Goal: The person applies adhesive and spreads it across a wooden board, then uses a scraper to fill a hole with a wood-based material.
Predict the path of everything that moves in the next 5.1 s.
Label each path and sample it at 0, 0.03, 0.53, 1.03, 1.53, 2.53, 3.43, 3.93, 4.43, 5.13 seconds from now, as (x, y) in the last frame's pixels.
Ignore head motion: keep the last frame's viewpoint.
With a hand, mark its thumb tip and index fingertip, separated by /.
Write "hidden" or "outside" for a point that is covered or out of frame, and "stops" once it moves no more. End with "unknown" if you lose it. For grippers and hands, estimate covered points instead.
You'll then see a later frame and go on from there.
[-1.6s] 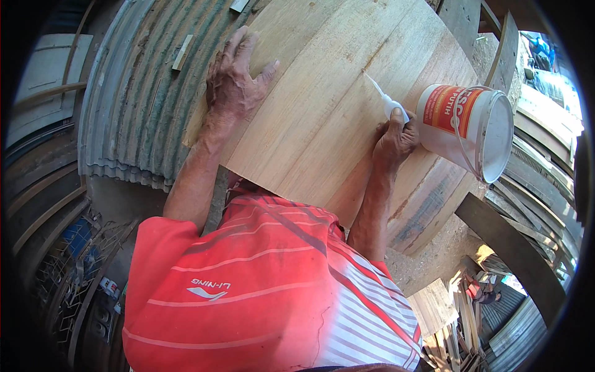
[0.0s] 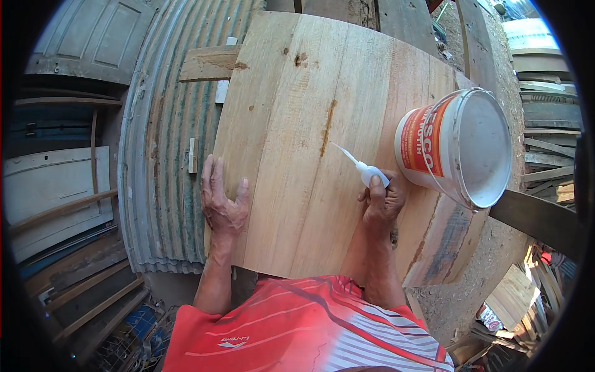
small white glue bottle: (371, 175) (371, 175) (373, 184) (383, 181) (383, 182) (385, 186) (372, 175) (305, 200) (297, 184) (300, 207)
white bucket with red label: (453, 147) (453, 147) (453, 147) (453, 147) (453, 147) (453, 147) (453, 147) (453, 147) (446, 149) (382, 136)
left hand: (243, 182)/(218, 160) (243, 182)/(218, 160) (236, 190)/(217, 164) (240, 184)/(221, 158) (241, 185)/(219, 159) (245, 202)/(224, 168) (242, 185)/(221, 156) (300, 202)/(313, 185) (310, 179)/(310, 168) (315, 193)/(312, 169)
right hand: (375, 177)/(369, 175) (375, 178)/(370, 176) (377, 187)/(372, 184) (389, 183)/(382, 177) (390, 185)/(382, 181) (390, 190)/(384, 187) (375, 179)/(369, 174) (306, 209)/(306, 199) (494, 183)/(491, 163) (432, 185)/(448, 146)

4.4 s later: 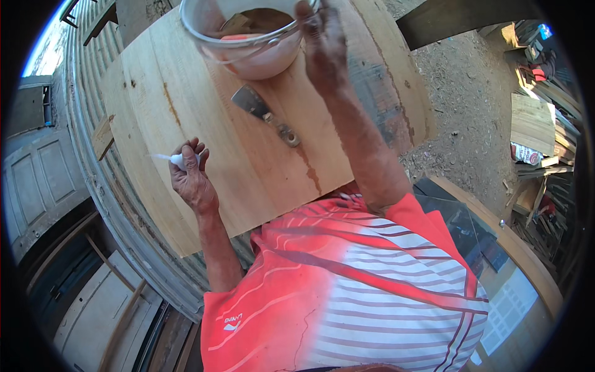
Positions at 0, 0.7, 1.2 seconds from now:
small white glue bottle: (182, 161) (157, 177) (172, 190)
white bucket with red label: (251, 30) (181, 81) (172, 102)
left hand: (184, 151)/(186, 142) (152, 161)/(151, 148) (169, 176)/(165, 164)
right hand: (297, 3)/outside (212, 74)/(221, 32) (148, 58)/(146, 48)

